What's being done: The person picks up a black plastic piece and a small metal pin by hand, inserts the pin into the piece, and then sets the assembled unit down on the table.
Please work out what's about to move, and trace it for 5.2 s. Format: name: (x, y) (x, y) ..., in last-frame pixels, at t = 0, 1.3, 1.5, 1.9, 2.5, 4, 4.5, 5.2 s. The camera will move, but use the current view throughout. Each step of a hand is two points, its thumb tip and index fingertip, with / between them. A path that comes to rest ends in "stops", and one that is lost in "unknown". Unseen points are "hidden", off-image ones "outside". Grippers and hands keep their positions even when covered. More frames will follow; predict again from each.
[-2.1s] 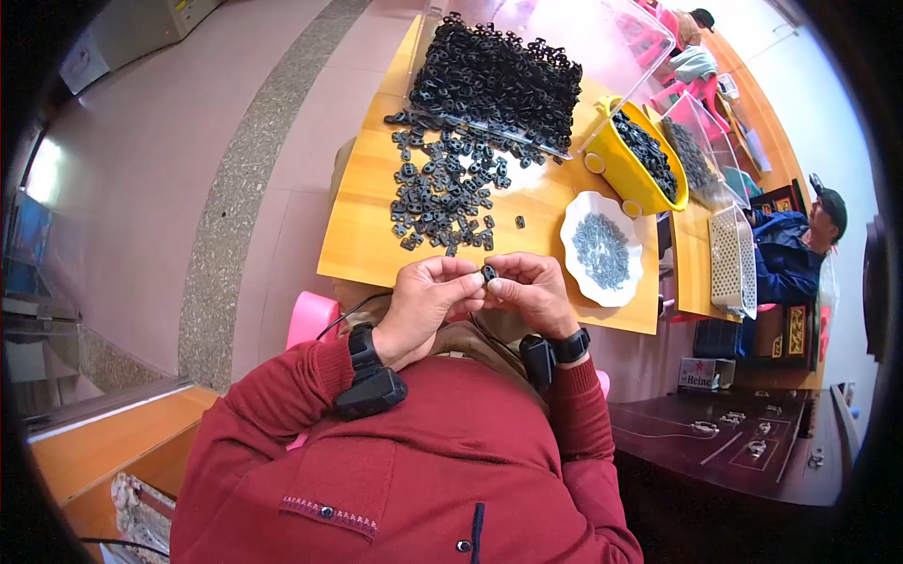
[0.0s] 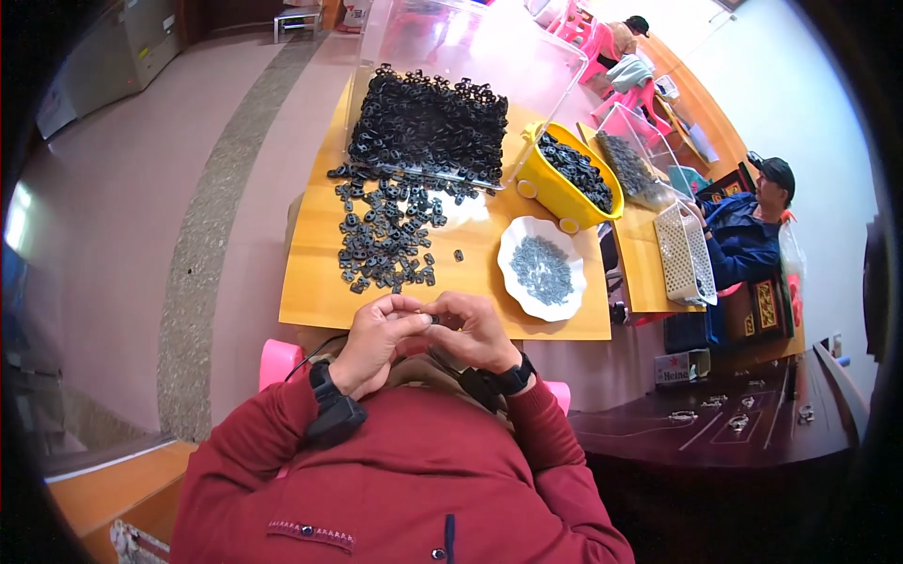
black plastic piece: (433, 320) (438, 323) (438, 322) (501, 289) hidden hidden hidden hidden
black plastic piece: (459, 255) (459, 255) (459, 255) (459, 255) (459, 255) (458, 254) (457, 288) (433, 313)
right hand: (427, 328)/(426, 315) (430, 332)/(431, 317) (432, 332)/(429, 316) (511, 295)/(503, 283) (590, 219)/(587, 213) (465, 281)/(466, 266) (463, 298)/(464, 289) (446, 317)/(443, 308)

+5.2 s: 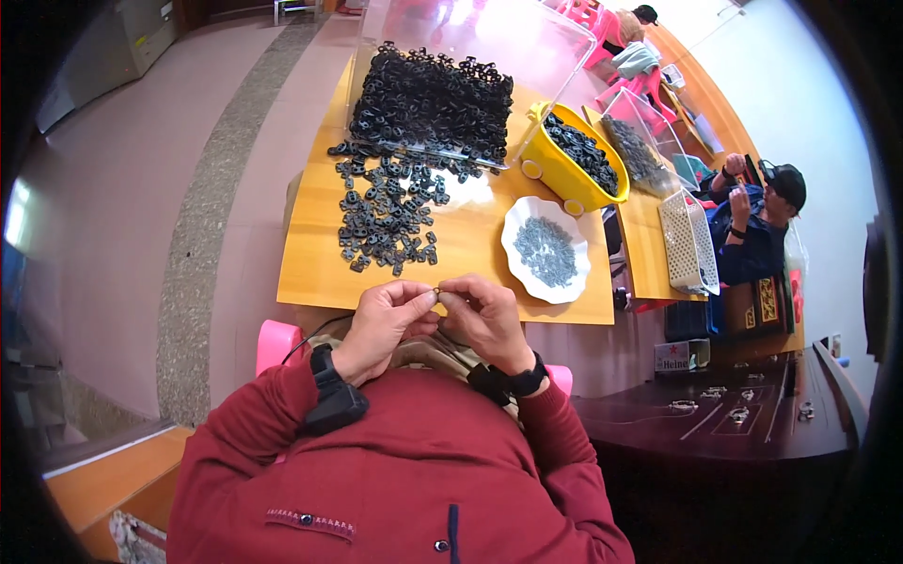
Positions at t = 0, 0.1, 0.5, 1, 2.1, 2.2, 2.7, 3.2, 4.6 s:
left hand: (428, 294)/(433, 294) (427, 293)/(432, 296) (426, 293)/(432, 296) (429, 296)/(432, 292) (426, 297)/(430, 292) (426, 297)/(430, 292) (427, 298)/(431, 293) (427, 299)/(432, 294) (445, 303)/(449, 307)
right hand: (449, 297)/(446, 288) (445, 298)/(442, 290) (444, 305)/(445, 298) (538, 267)/(540, 259) (535, 261)/(536, 257) (538, 259)/(538, 256) (547, 255)/(546, 250) (551, 252)/(551, 250) (457, 297)/(452, 301)

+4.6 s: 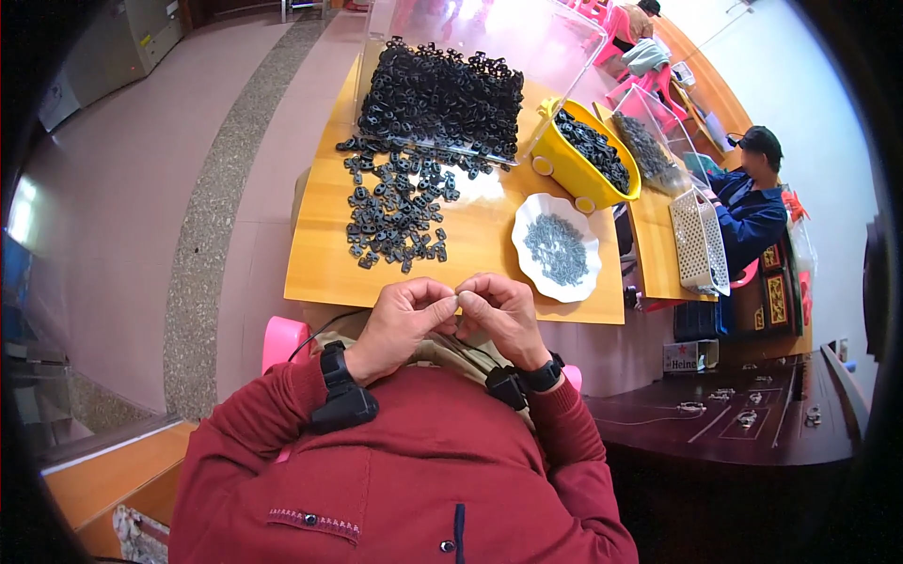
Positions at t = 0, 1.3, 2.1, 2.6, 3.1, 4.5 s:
black plastic piece: (456, 299) (457, 304) (456, 308) (456, 309) (456, 313) (453, 318)
right hand: (466, 295)/(460, 298) (468, 304)/(468, 307) (464, 315)/(465, 314) (465, 314)/(461, 316) (464, 315)/(465, 316) (465, 314)/(468, 315)

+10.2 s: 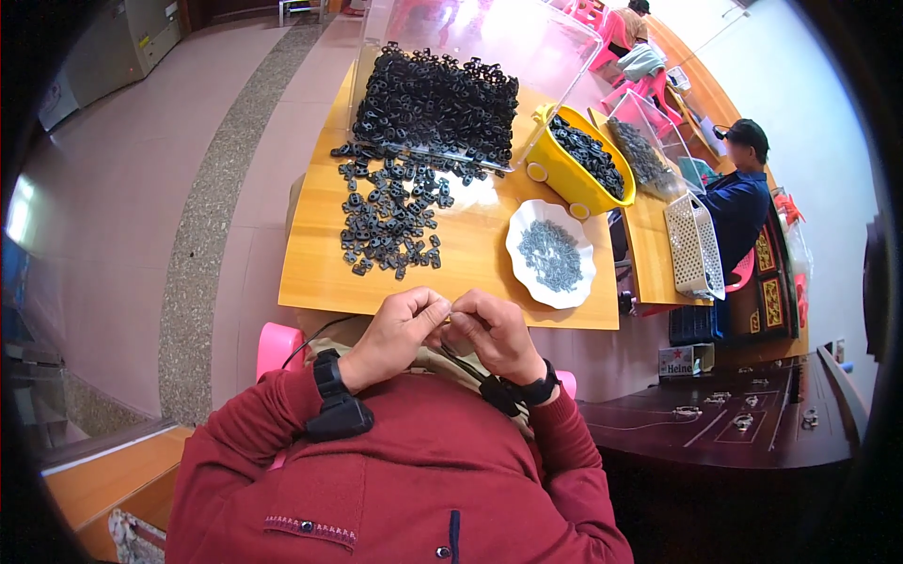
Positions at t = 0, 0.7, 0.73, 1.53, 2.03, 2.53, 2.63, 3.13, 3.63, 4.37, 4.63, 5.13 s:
black plastic piece: hidden hidden hidden hidden (456, 313) (457, 322) (456, 322) (455, 325) stops
left hand: (447, 305)/(447, 320) (447, 307)/(450, 323) (449, 308)/(451, 323) (447, 308)/(451, 325) (451, 311)/(455, 317) (451, 316)/(451, 320) (452, 319)/(452, 324) (446, 323)/(442, 327) (444, 324)/(439, 327) (441, 315)/(442, 334) (441, 316)/(444, 333) (447, 322)/(448, 338)

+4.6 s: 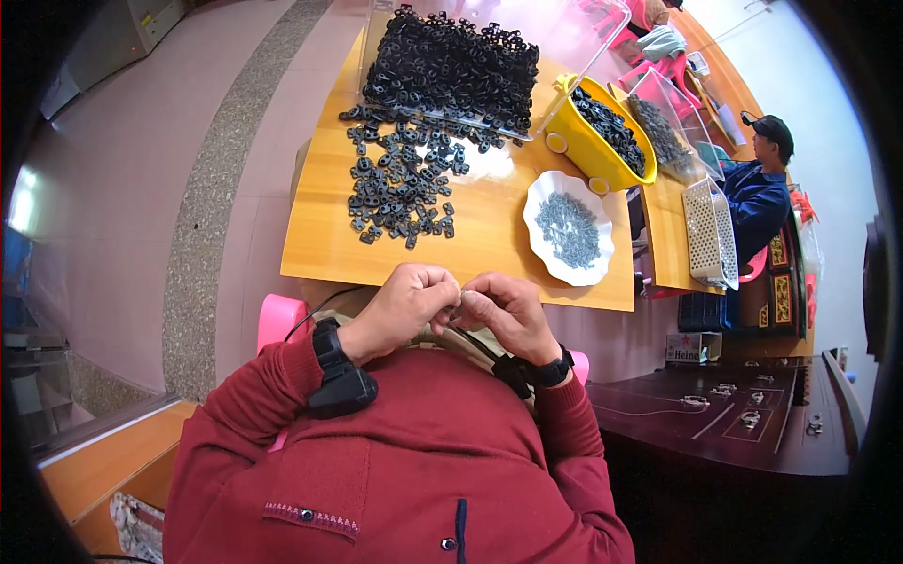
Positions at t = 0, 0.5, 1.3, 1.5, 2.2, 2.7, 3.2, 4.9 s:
black plastic piece: (461, 301) (464, 305) hidden hidden (465, 299) (471, 295) (463, 282) (462, 279)
left hand: (454, 289)/(456, 308) (460, 296)/(460, 313) (455, 288)/(452, 307) (454, 288)/(453, 306) (459, 284)/(465, 298) (461, 288)/(468, 283) (456, 282)/(460, 273) (453, 279)/(455, 272)
right hand: (468, 298)/(462, 300) (472, 306)/(468, 305) (558, 254)/(556, 252) (577, 250)/(578, 239) (478, 291)/(471, 285) (491, 277)/(487, 276) (480, 281)/(475, 282) (477, 280)/(472, 281)

